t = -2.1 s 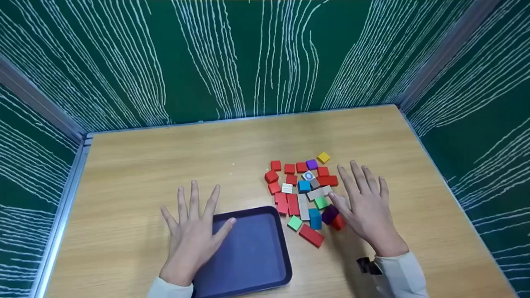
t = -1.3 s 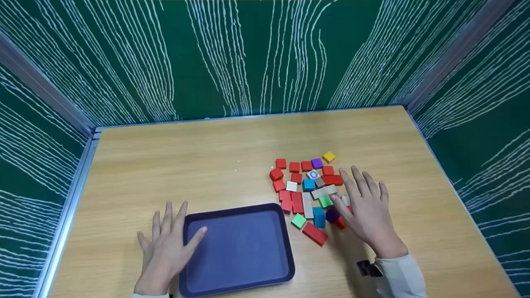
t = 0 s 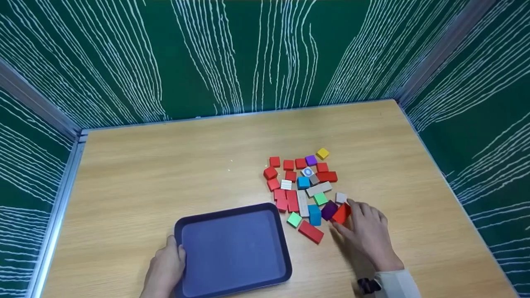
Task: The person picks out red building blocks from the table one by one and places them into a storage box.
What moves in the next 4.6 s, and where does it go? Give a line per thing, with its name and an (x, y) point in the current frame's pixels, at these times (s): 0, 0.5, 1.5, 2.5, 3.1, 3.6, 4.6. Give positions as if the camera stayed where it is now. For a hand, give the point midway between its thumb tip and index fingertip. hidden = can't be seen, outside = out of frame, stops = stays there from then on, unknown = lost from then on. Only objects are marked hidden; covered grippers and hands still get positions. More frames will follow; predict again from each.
long red block: (341, 214) (342, 213) (272, 216) (264, 225) stops
right hand: (352, 210) (355, 210) (285, 212) (275, 222) (290, 205) (299, 197) (298, 202)

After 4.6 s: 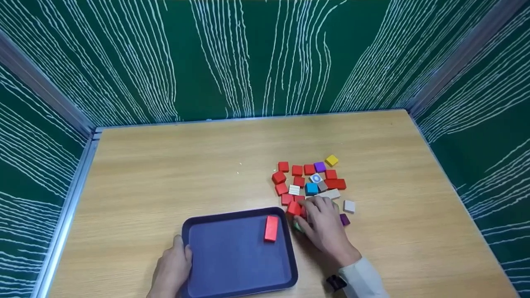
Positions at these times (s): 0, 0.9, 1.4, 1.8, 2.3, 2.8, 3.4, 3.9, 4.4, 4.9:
red cube block: (294, 209) (276, 252) stops
long red block: (321, 241) (321, 241) (321, 241) (321, 241) (321, 241) (318, 237) (282, 258) (271, 271) stops
right hand: (306, 208) (288, 252) (288, 250) (315, 233) (328, 236) (330, 236) (293, 254) (281, 268) (279, 270) (283, 259)

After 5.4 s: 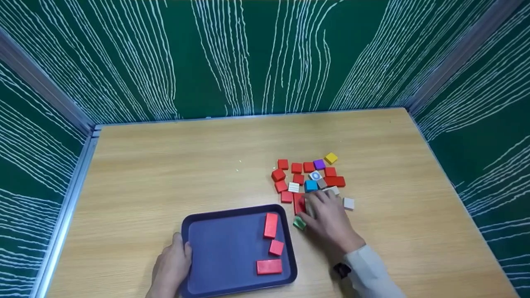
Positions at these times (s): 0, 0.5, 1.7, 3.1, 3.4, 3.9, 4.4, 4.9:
long red block: (299, 204) (299, 204) (253, 225) (252, 232) stops
long red block: (335, 181) (335, 181) (335, 181) (335, 181) (335, 181) (335, 182) (335, 181) (311, 186)
right hand: (309, 205) (305, 201) (259, 224) (340, 181) (351, 178) (350, 180) (352, 180) (329, 185)

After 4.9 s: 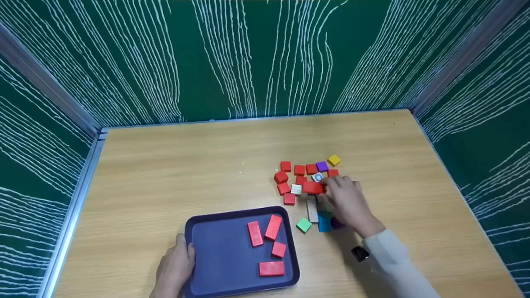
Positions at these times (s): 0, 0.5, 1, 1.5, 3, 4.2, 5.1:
long red block: (313, 188) (267, 222) (255, 250) (256, 256) stops
small red block: (289, 199) (289, 199) (289, 199) (289, 199) (288, 199) (269, 207) (263, 217)
right hand: (331, 187) (285, 219) (272, 247) (272, 252) (300, 197) (281, 205) (275, 215)

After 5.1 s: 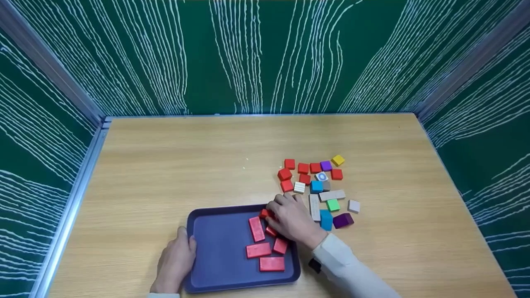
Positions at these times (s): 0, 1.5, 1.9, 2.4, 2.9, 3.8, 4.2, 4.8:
red cube block: (337, 174) (337, 174) (337, 173) (321, 171) (256, 203) (238, 227) stops
right hand: (278, 212) (349, 171) (346, 172) (329, 170) (266, 200) (249, 225) (247, 223) (274, 188)

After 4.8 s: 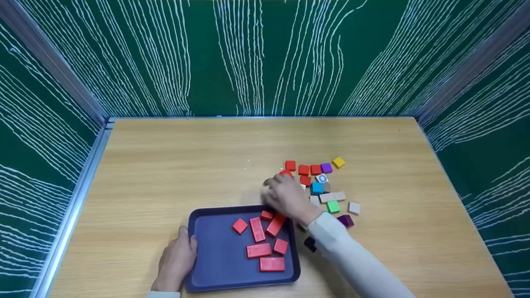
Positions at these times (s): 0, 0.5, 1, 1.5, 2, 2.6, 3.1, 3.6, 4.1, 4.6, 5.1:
red cube block: (285, 173) (285, 173) (285, 175) (276, 177) (230, 210) (217, 225) stops
right hand: (275, 189) (296, 173) (294, 172) (286, 176) (241, 206) (228, 221) (230, 216) (269, 187) (314, 175) (317, 179) (310, 178)

